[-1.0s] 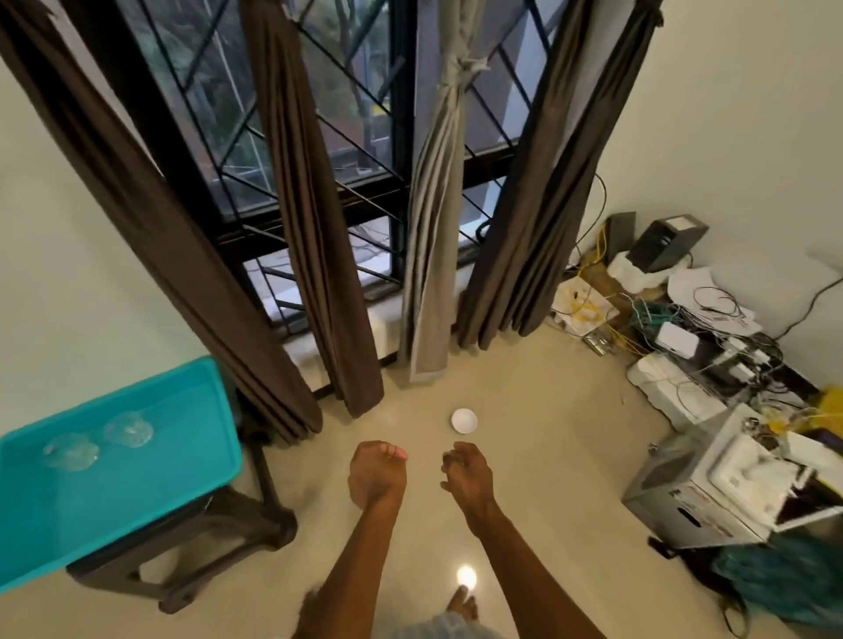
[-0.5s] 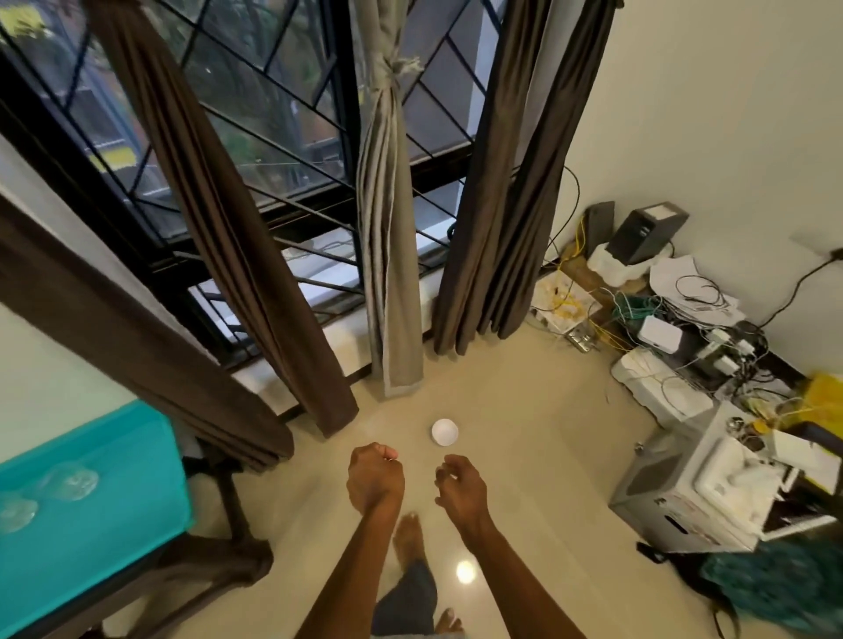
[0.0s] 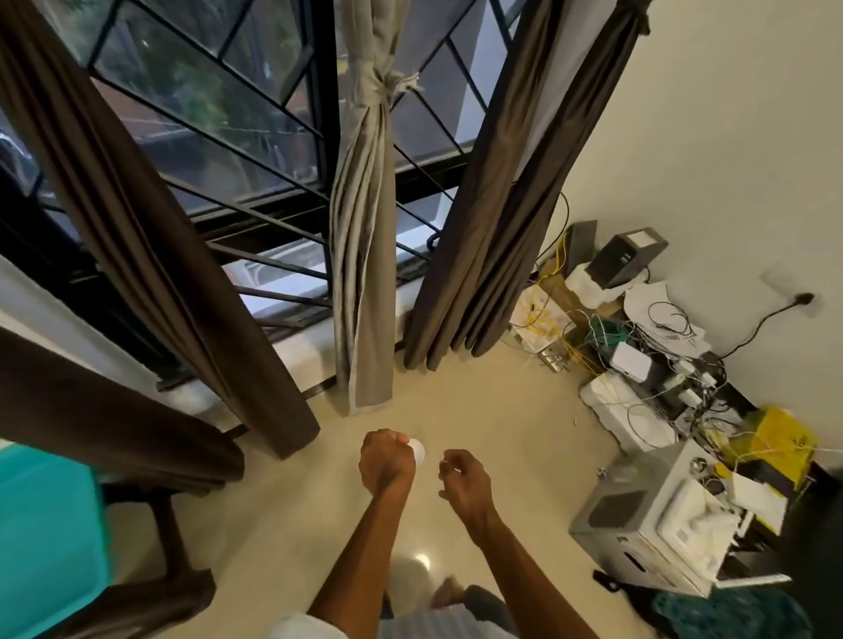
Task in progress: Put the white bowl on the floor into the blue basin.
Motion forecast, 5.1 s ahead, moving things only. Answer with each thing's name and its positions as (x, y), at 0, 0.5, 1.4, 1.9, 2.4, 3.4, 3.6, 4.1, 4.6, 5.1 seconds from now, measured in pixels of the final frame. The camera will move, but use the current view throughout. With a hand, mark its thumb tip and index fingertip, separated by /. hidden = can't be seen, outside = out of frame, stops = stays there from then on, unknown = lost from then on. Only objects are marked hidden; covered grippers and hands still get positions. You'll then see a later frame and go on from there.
small white bowl: (415, 452) (415, 452) (415, 452) (415, 452) (413, 447) (438, 403) (428, 403) (382, 423) (330, 517) outside
left hand: (398, 443)/(403, 442) (417, 422)/(423, 422) (423, 441)/(419, 437) (403, 457)/(392, 455) (407, 454)/(401, 452) (426, 413)/(412, 408) (417, 417)/(406, 411) (366, 435)/(355, 434) (316, 541)/(301, 544) outside
right hand: (447, 465)/(440, 460) (468, 438)/(461, 436) (458, 423)/(453, 428) (431, 443)/(430, 437) (424, 444)/(422, 441) (457, 405)/(458, 397) (447, 405)/(445, 398) (399, 419)/(397, 410) (350, 501)/(343, 488) outside

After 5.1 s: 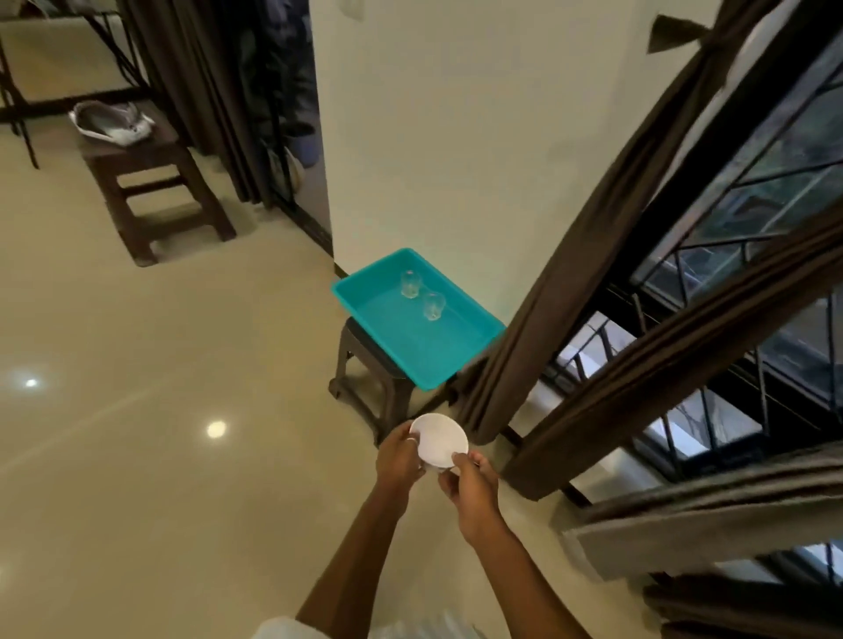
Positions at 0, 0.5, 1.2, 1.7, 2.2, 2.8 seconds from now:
small white bowl: (439, 441) (415, 386) (451, 318) (453, 280) (461, 292) (463, 308)
left hand: (416, 437)/(417, 425) (401, 387)/(399, 382) (430, 326)/(430, 323) (440, 294)/(441, 299) (446, 308)/(449, 312) (448, 327)/(450, 323)
right hand: (451, 458)/(459, 451) (430, 409)/(438, 406) (455, 347)/(462, 348) (460, 316)/(465, 316) (466, 323)/(467, 322) (463, 332)/(468, 334)

